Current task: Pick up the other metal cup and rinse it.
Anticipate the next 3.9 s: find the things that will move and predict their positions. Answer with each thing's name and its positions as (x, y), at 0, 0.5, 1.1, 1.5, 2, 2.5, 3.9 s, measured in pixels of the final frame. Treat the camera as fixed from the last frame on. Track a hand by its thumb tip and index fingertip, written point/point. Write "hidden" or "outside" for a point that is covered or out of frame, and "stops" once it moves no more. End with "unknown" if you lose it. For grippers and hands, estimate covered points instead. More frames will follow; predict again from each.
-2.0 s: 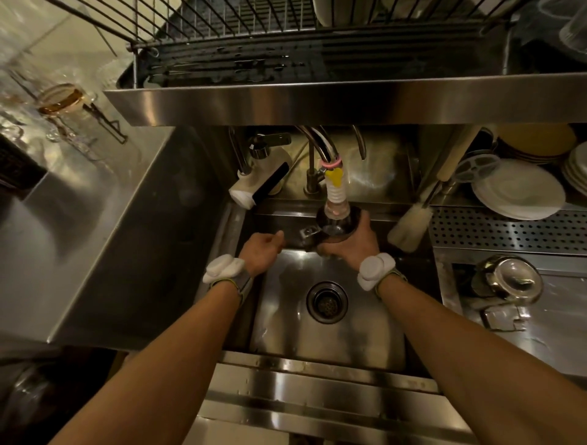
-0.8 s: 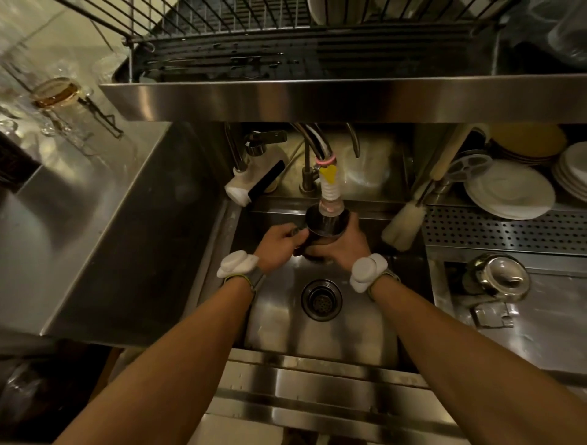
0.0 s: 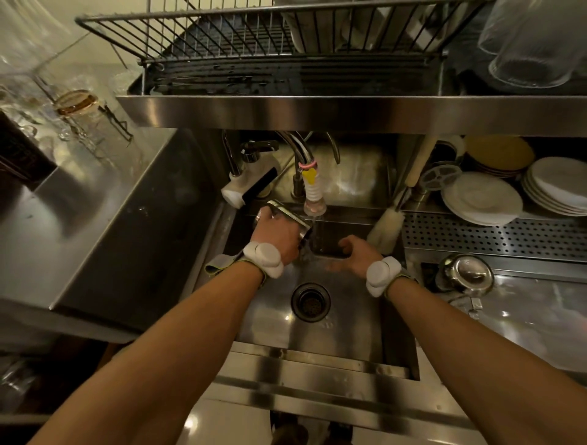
steel cup with handle: (292, 223) (291, 214) (316, 245) (317, 244) (308, 251) (310, 240) (304, 242)
left hand: (297, 237)/(295, 234) (299, 237)/(302, 225) (304, 225)/(305, 232) (293, 213)/(301, 236) (312, 228)/(316, 243) (304, 222)/(300, 237) (276, 218)/(286, 237)
right hand: (324, 267)/(340, 243) (326, 269)/(339, 249) (294, 260)/(326, 235) (299, 254)/(331, 236) (310, 227)/(308, 243) (315, 234)/(316, 238) (295, 248)/(322, 228)

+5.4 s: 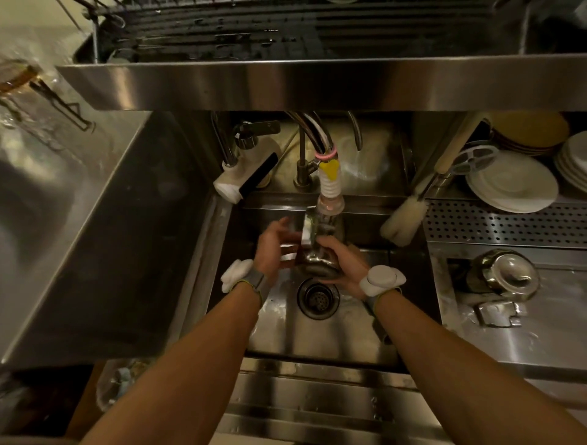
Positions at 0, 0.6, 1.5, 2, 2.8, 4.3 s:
steel cup with handle: (322, 246) (332, 239) (321, 239) (324, 233) (320, 226) (321, 231)
left hand: (288, 228)/(295, 219) (336, 243)/(326, 221) (309, 225)/(321, 243) (296, 222)/(318, 262) (288, 227)/(294, 244) (288, 233)/(291, 241)
right hand: (315, 239)/(320, 241) (347, 226)/(326, 234) (341, 213)/(331, 221) (301, 258)/(329, 218) (307, 250)/(331, 205) (302, 256)/(327, 214)

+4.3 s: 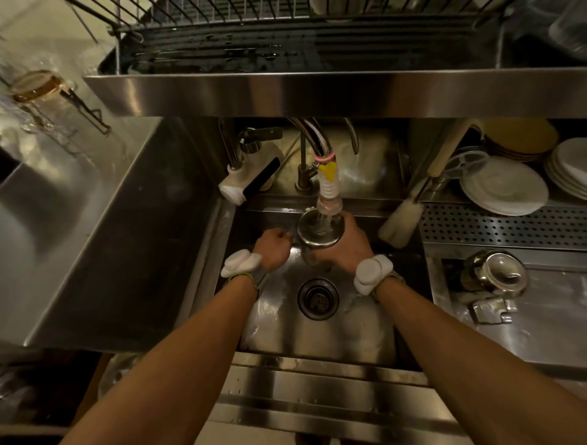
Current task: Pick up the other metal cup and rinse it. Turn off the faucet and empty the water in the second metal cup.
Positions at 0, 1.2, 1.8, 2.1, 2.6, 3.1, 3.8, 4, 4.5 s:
steel cup with handle: (321, 231) (323, 236) (324, 256) (324, 256) (331, 282) (327, 267) (347, 278) (359, 273) (399, 279)
left hand: (290, 233)/(293, 242) (281, 166)/(276, 142) (306, 236)/(319, 244) (314, 231)/(320, 243) (326, 243)/(327, 260) (312, 229)/(324, 250) (370, 273)/(342, 261) (384, 271)/(352, 264) (438, 269)/(407, 271)
right hand: (303, 255)/(327, 215) (308, 255)/(333, 216) (315, 273)/(335, 236) (322, 246)/(327, 238) (331, 255)/(320, 263) (318, 264)/(334, 245) (333, 303)/(356, 250) (346, 297)/(374, 248) (398, 299)/(419, 225)

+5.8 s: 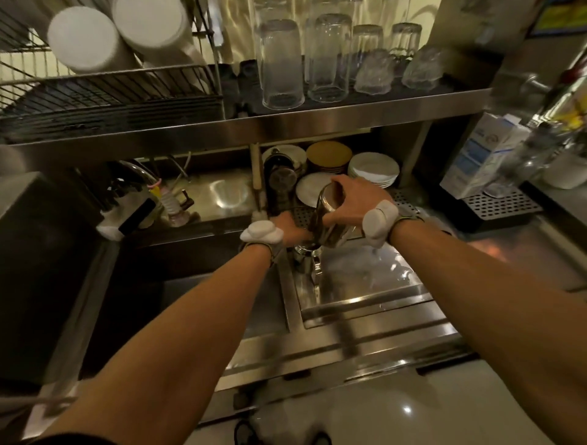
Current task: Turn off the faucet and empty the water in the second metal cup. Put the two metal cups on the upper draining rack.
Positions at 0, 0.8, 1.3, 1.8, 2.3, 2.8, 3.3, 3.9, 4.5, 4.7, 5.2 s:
steel cup with handle: (334, 217) (348, 225) (238, 240) (206, 248) (215, 249) (227, 286) (206, 288) (138, 240) outside outside outside
steel cup with handle: (306, 250) (302, 230) (205, 256) (159, 261) (164, 258) (179, 303) (173, 294) (98, 236) outside outside outside
left hand: (314, 233)/(295, 226) (325, 237)/(303, 207) (211, 270)/(205, 236) (160, 272)/(151, 243) (168, 272)/(158, 245) (175, 315)/(178, 289) (168, 304)/(168, 271) (77, 265)/(85, 205) outside outside outside
right hand: (322, 218)/(331, 178) (330, 234)/(342, 199) (225, 252)/(239, 216) (194, 267)/(214, 227) (210, 271)/(224, 234) (217, 311)/(227, 277) (200, 306)/(212, 265) (110, 250)/(131, 205) outside outside outside

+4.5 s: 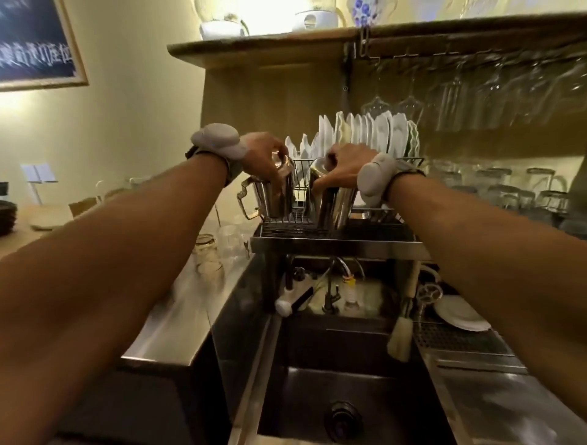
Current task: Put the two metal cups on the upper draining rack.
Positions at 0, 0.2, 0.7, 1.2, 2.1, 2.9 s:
steel cup with handle: (331, 196) (315, 169) (300, 177) (299, 182) (305, 194) (305, 194)
steel cup with handle: (274, 191) (267, 164) (267, 182) (273, 187) (279, 195) (279, 195)
left hand: (283, 181)/(289, 157) (269, 160)/(282, 133) (267, 189)/(275, 157) (270, 204)/(280, 175) (290, 204)/(281, 178) (285, 205)/(278, 174)
right hand: (309, 188)/(327, 172) (291, 163)/(309, 141) (275, 176)/(301, 151) (282, 194)/(306, 162) (288, 202)/(319, 174) (289, 203)/(313, 174)

